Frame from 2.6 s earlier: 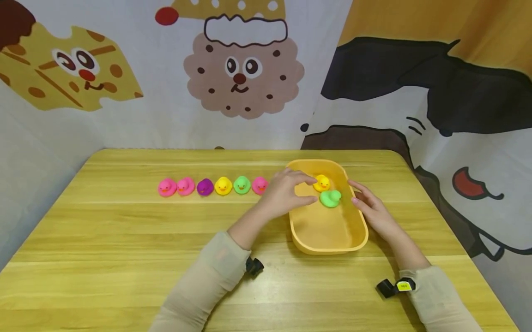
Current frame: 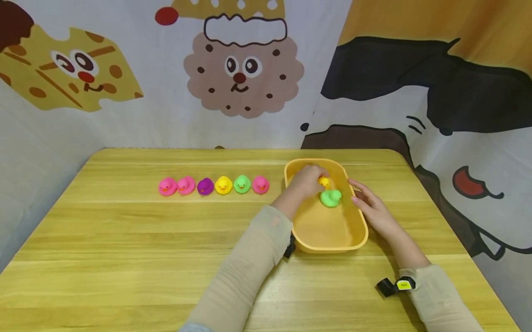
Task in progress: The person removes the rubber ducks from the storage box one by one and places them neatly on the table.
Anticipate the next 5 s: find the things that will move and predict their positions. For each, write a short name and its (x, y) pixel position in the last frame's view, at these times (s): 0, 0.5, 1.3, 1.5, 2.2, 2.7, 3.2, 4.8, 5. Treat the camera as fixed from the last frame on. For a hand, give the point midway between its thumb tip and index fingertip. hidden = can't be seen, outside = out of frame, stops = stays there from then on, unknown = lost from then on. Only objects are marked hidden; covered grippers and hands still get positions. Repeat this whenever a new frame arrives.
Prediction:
yellow rubber duck: (325, 183) (327, 178) (328, 172) (327, 172) (312, 173) (292, 172) (265, 171) (169, 175) (161, 175)
left hand: (329, 183) (332, 178) (334, 171) (334, 170) (317, 172) (297, 172) (269, 173) (166, 176) (158, 175)

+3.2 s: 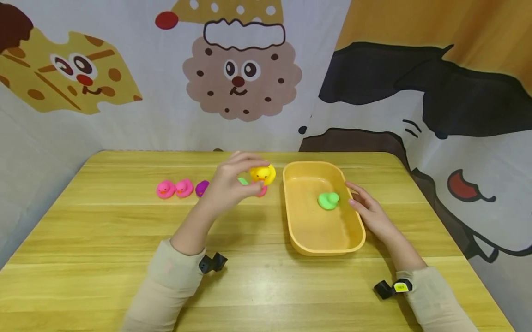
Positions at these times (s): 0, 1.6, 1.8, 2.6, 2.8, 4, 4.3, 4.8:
yellow rubber duck: (263, 174) (167, 178) (160, 179) (143, 183) (141, 184) (146, 191) stops
left hand: (268, 176) (165, 178) (157, 177) (140, 179) (138, 181) (141, 189) stops

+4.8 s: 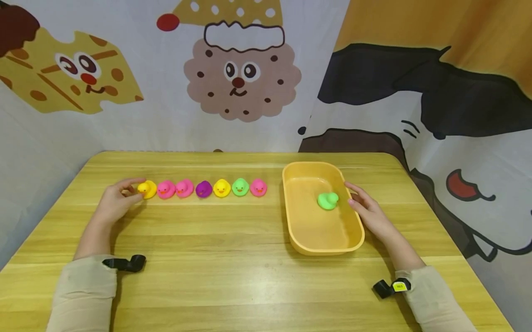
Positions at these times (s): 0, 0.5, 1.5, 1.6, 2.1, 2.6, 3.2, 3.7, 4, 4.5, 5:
left hand: (143, 186) (147, 173) (193, 174) (200, 176) (236, 191) (274, 203) (310, 208) (330, 205) (337, 201) (338, 194) (338, 194)

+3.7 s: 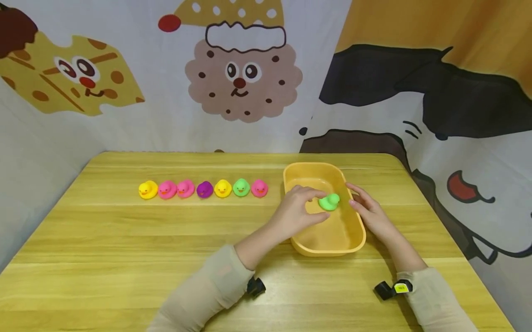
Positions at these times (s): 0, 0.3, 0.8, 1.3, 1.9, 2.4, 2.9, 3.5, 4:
green rubber duck: (329, 202) (329, 202) (329, 202) (330, 201) (331, 201) (331, 203) (329, 200) (331, 196) (330, 189)
left hand: (331, 206) (337, 201) (339, 195) (339, 194) (339, 198) (340, 201) (337, 198) (338, 193) (338, 189)

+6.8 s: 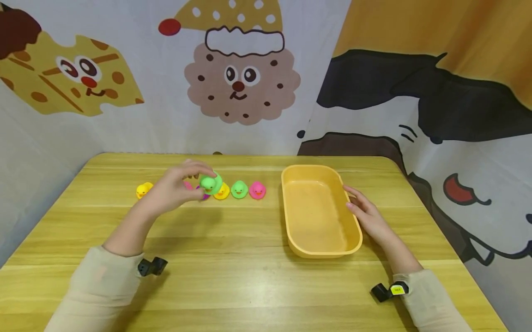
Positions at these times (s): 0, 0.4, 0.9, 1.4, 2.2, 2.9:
green rubber duck: (211, 184) (188, 181) (163, 180) (141, 181) (127, 183) (125, 189)
left hand: (209, 186) (185, 184) (160, 182) (138, 179) (125, 179) (123, 185)

